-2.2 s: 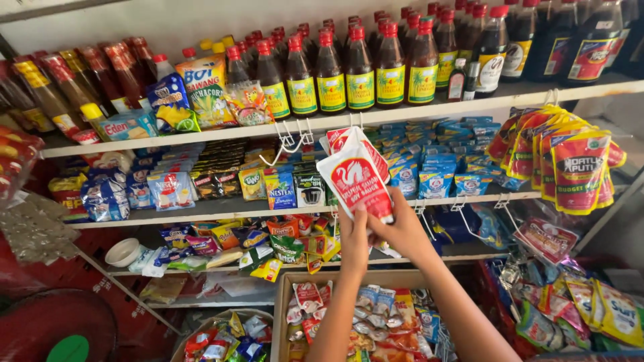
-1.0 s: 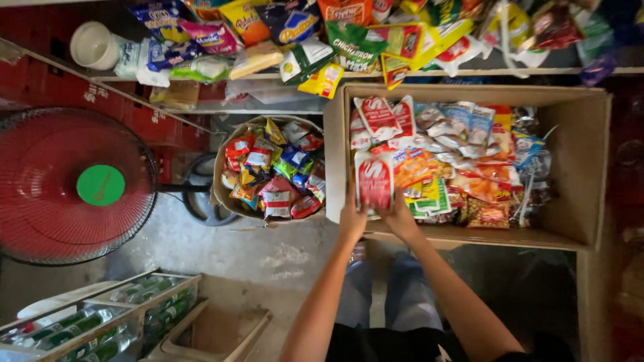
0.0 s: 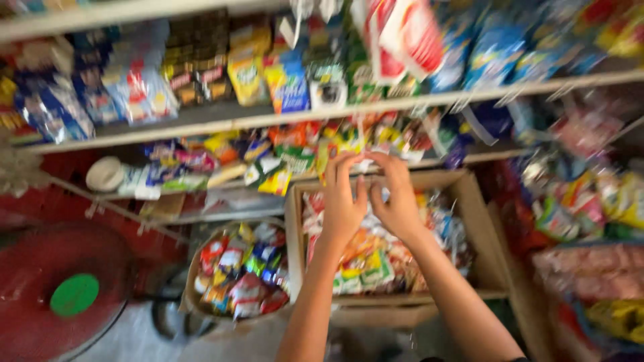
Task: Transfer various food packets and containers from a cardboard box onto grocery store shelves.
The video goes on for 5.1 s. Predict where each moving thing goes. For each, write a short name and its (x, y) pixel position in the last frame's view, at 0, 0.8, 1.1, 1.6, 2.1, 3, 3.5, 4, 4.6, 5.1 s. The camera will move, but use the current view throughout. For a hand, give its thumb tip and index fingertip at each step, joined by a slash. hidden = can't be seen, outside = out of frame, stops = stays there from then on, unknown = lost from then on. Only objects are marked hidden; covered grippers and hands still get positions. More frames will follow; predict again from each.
red and white soy sauce pouch: (415, 35) (405, 28) (408, 57) (378, 115) (358, 223) stops
red and white soy sauce pouch: hidden hidden hidden (413, 41) (413, 41) (413, 41) (413, 41) (401, 43) (436, 105) (347, 192)
left hand: (362, 179)/(359, 153) (414, 73)/(384, 32) (406, 90)/(391, 71) (381, 157)/(356, 124) (354, 238)/(347, 228) (351, 255)/(338, 234) (398, 160)/(391, 128) (406, 106)/(379, 77) (397, 120)/(394, 102) (350, 204)/(342, 193)
right hand: (376, 183)/(370, 155) (394, 77)/(416, 45) (408, 95)/(440, 64) (385, 172)/(414, 111) (357, 244)/(360, 225) (355, 246)/(349, 232) (407, 158)/(402, 141) (392, 67)/(409, 46) (419, 126)/(426, 95) (356, 213)/(358, 192)

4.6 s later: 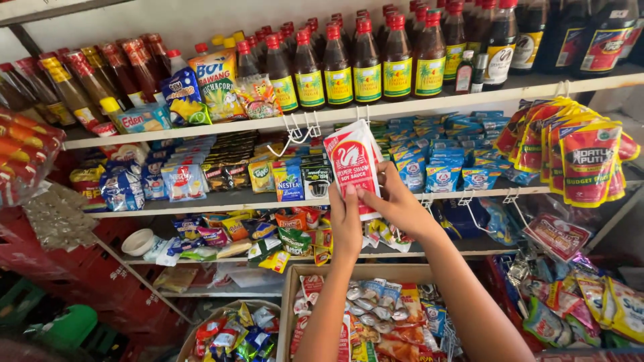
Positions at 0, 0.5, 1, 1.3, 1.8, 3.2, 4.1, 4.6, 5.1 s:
red and white soy sauce pouch: (354, 171) (325, 250) (335, 305) (332, 295) hidden (324, 307) stops
red and white soy sauce pouch: hidden (367, 158) hidden hidden hidden (363, 181) (337, 297) (331, 285) (330, 325)
left hand: (349, 187)/(351, 178) (332, 267)/(327, 258) (339, 339)/(327, 319) (337, 347)/(332, 320) (337, 284)/(329, 266) (353, 170)/(328, 145) (336, 321)/(337, 322) (341, 344)/(339, 328) (336, 331)/(332, 314)
right hand: (363, 192)/(368, 173) (336, 275)/(341, 259) (344, 329)/(350, 309) (337, 335)/(330, 304) (335, 282)/(325, 262) (371, 191)/(379, 173) (346, 330)/(360, 298) (340, 327)/(341, 309) (343, 320)/(340, 306)

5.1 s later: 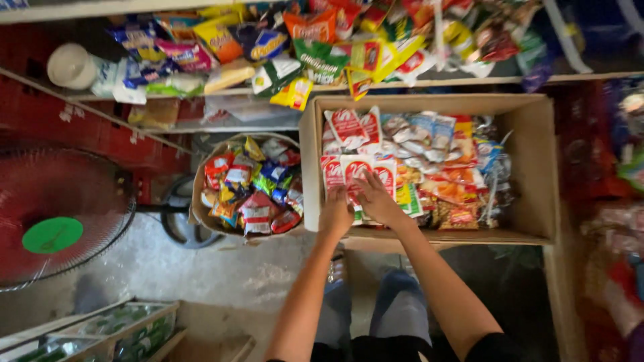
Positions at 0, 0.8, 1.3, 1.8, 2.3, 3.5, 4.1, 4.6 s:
red and white soy sauce pouch: hidden hidden outside hidden (445, 150) (356, 179) (339, 190) (339, 190)
right hand: (358, 196)/(354, 178) outside outside outside (456, 159)/(458, 102) (356, 212)/(354, 193) (504, 92)/(554, 45) outside

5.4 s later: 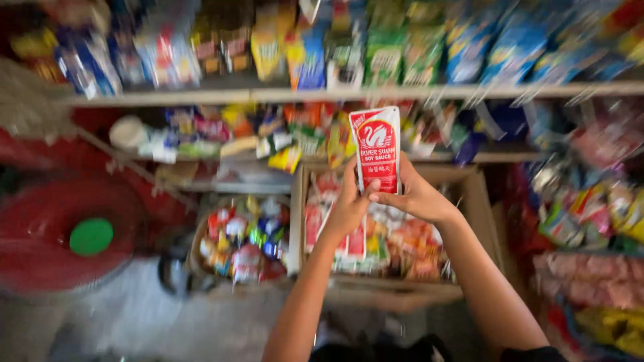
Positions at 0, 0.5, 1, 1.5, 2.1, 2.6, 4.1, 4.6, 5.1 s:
red and white soy sauce pouch: (377, 153) (346, 218) (333, 207) hidden hidden hidden hidden (350, 232) (350, 232)
bunch of red and yellow pouches on a hook: outside outside outside outside outside outside (497, 46) (507, 50) (515, 47)
left hand: (374, 179)/(361, 152) (335, 256)/(331, 239) (330, 252)/(329, 230) (355, 231)/(356, 212) (625, 134)/(618, 105) outside (486, 65)/(441, 65) (508, 87)/(463, 69) (507, 98)/(460, 76)
right hand: (370, 198)/(376, 147) (349, 242)/(352, 234) (332, 244)/(328, 221) (363, 221)/(360, 208) outside outside outside (547, 22)/(542, 10) (530, 39)/(542, 10)

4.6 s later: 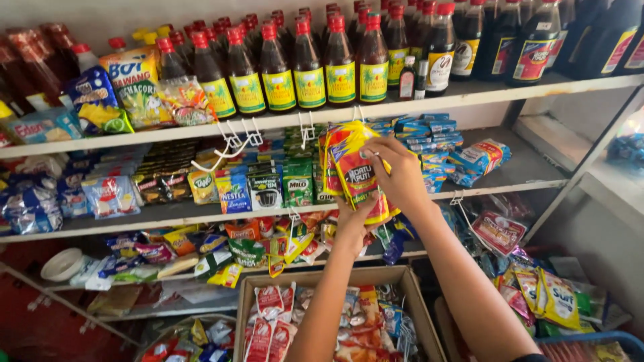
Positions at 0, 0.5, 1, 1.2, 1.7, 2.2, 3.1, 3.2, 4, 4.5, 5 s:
red and yellow Datu Puti pouch: hidden (364, 185) (345, 227) (332, 291) (321, 345) (307, 328) outside stops
red and yellow Datu Puti pouch: hidden hidden hidden hidden hidden hidden hidden hidden (398, 180) (367, 184) (360, 220)
left hand: (373, 193)/(349, 182) (373, 201)/(345, 187) (348, 245)/(343, 226) (337, 310)/(326, 293) outside outside outside/(310, 359) outside/(308, 360) (347, 300)/(338, 269) (371, 229)/(355, 205) (351, 250)/(352, 225)
right hand: (371, 155)/(366, 148) (376, 163)/(379, 146) (351, 217)/(349, 201) (332, 297)/(333, 279) (321, 347)/(323, 330) outside/(287, 350) outside/(317, 360) outside/(314, 354) (344, 296)/(332, 274) (370, 213)/(394, 189) (361, 252)/(379, 230)

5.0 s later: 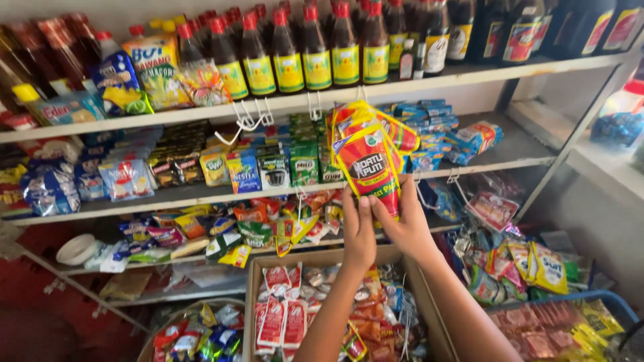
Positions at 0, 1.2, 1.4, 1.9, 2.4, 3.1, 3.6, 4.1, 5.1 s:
red and yellow Datu Puti pouch: (370, 173) (324, 300) (330, 299) (324, 289) (306, 304) (306, 304) (306, 304) hidden hidden
red and yellow Datu Puti pouch: hidden hidden hidden hidden hidden (383, 157) (383, 153) (375, 202) (320, 306)
left hand: (364, 199)/(363, 180) (318, 354)/(313, 330) (317, 361)/(312, 337) outside/(309, 337) (312, 350)/(308, 325) (371, 204)/(366, 182) (392, 181)/(386, 173) (376, 230)/(374, 214) (314, 338)/(309, 316)
right hand: (372, 200)/(387, 182) (321, 350)/(312, 322) (320, 342)/(314, 318) (338, 318)/(328, 304) (317, 332)/(305, 321) (393, 203)/(392, 181) (397, 177)/(404, 164) (389, 233)/(392, 211) (326, 326)/(328, 303)

